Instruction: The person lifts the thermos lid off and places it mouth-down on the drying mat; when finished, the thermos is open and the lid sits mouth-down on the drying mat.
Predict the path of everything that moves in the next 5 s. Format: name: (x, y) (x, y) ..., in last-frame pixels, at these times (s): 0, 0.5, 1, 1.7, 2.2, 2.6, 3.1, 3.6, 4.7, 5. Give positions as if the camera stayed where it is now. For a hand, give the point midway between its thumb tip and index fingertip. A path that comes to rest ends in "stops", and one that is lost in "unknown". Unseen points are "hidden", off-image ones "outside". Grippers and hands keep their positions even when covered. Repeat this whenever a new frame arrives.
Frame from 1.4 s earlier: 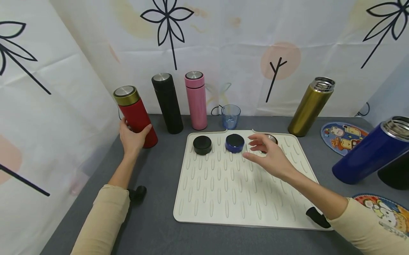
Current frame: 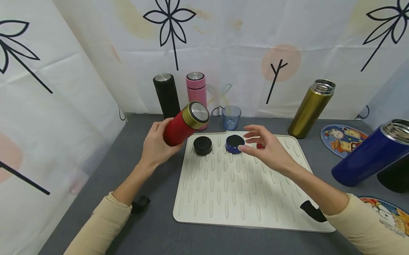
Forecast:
red thermos body: (178, 130) (196, 142) (197, 148) (204, 155) (205, 154) (200, 153) (199, 152) (198, 151) (193, 148) (192, 148)
gold lid with steel top: (196, 115) (222, 135) (234, 145) (237, 152) (238, 151) (238, 153) (236, 148) (236, 150) (231, 147) (231, 147)
left hand: (175, 131) (192, 144) (200, 150) (202, 156) (202, 155) (201, 155) (200, 152) (200, 152) (194, 149) (194, 149)
right hand: (242, 139) (232, 136) (232, 143) (236, 157) (236, 146) (236, 148) (235, 146) (235, 144) (232, 138) (232, 140)

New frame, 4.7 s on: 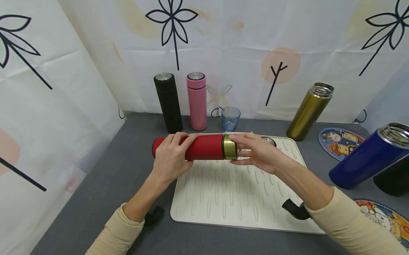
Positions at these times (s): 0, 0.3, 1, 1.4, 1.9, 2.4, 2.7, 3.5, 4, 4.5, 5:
red thermos body: (192, 147) (192, 147) (194, 148) (200, 150) (198, 149) (179, 135) (164, 133) (121, 134) (105, 140) (104, 144) (99, 144)
gold lid with steel top: (230, 147) (230, 147) (232, 145) (234, 145) (242, 139) (242, 142) (234, 154) (215, 166) (205, 169) (201, 172) (199, 172)
left hand: (193, 149) (193, 149) (194, 150) (196, 152) (192, 152) (175, 142) (161, 134) (121, 134) (104, 140) (104, 144) (100, 144)
right hand: (231, 138) (232, 140) (232, 145) (234, 148) (243, 141) (243, 140) (234, 153) (213, 165) (202, 168) (196, 172) (195, 172)

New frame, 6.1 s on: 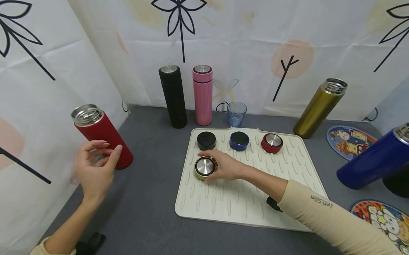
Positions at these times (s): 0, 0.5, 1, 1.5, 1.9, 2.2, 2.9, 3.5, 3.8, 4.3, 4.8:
black thermos body: (174, 102) (174, 102) (174, 102) (174, 102) (174, 102) (174, 102) (179, 100) (181, 100) (181, 98) (192, 99) (213, 121)
black lid with steel top: (169, 72) (169, 72) (169, 72) (169, 72) (169, 72) (169, 72) (169, 72) (169, 72) (170, 71) (189, 76) (229, 110)
left hand: (108, 145) (144, 132) (160, 116) (162, 105) (166, 97) (168, 95) (172, 94) (173, 97) (172, 96) (181, 100) (202, 121)
right hand: (200, 167) (201, 167) (207, 161) (218, 160) (228, 164) (231, 167) (233, 172) (238, 173) (241, 171) (244, 164) (251, 155)

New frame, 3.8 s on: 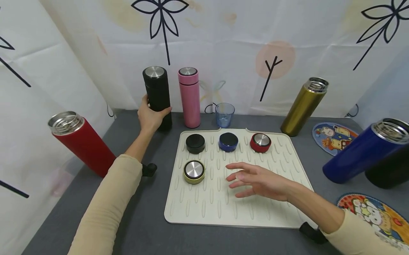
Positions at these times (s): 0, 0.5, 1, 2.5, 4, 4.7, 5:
black thermos body: (159, 103) (168, 105) (191, 124) (199, 153) stops
black lid with steel top: (155, 74) (174, 79) (215, 113) (243, 158) stops
left hand: (158, 99) (167, 103) (189, 124) (203, 153) stops
right hand: (230, 172) (233, 165) (239, 156) (241, 156) (245, 143) (242, 151) (243, 156)

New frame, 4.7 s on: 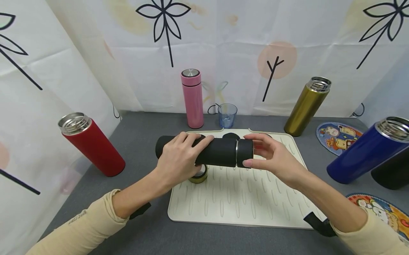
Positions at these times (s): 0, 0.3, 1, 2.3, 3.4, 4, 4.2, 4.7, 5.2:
black thermos body: (200, 150) (200, 150) (199, 148) (168, 120) (147, 116) (139, 117) stops
black lid with steel top: (245, 153) (244, 153) (251, 150) (240, 159) (234, 168) stops
left hand: (204, 150) (204, 150) (199, 147) (166, 120) (144, 113) (136, 112) (135, 113) stops
right hand: (244, 150) (244, 155) (251, 151) (241, 156) (231, 166) (229, 168) (229, 169) stops

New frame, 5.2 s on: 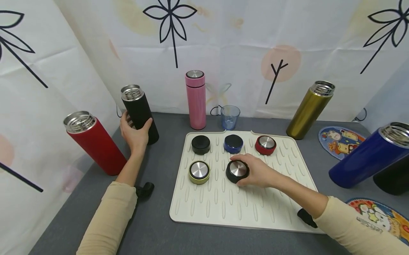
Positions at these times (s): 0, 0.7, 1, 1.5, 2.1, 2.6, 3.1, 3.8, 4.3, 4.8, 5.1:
pink thermos with lid: (197, 100) (197, 100) (197, 100) (197, 100) (197, 100) (197, 100) (197, 100) (196, 100) (196, 100) (198, 95) (207, 95)
left hand: (136, 114) (136, 115) (149, 113) (174, 112) (184, 107) (187, 102) (192, 95) (195, 96) (196, 96) (197, 95) (205, 98)
right hand: (233, 173) (232, 173) (233, 172) (234, 172) (238, 166) (248, 161) (255, 165) (254, 174) (255, 174) (258, 166) (260, 158)

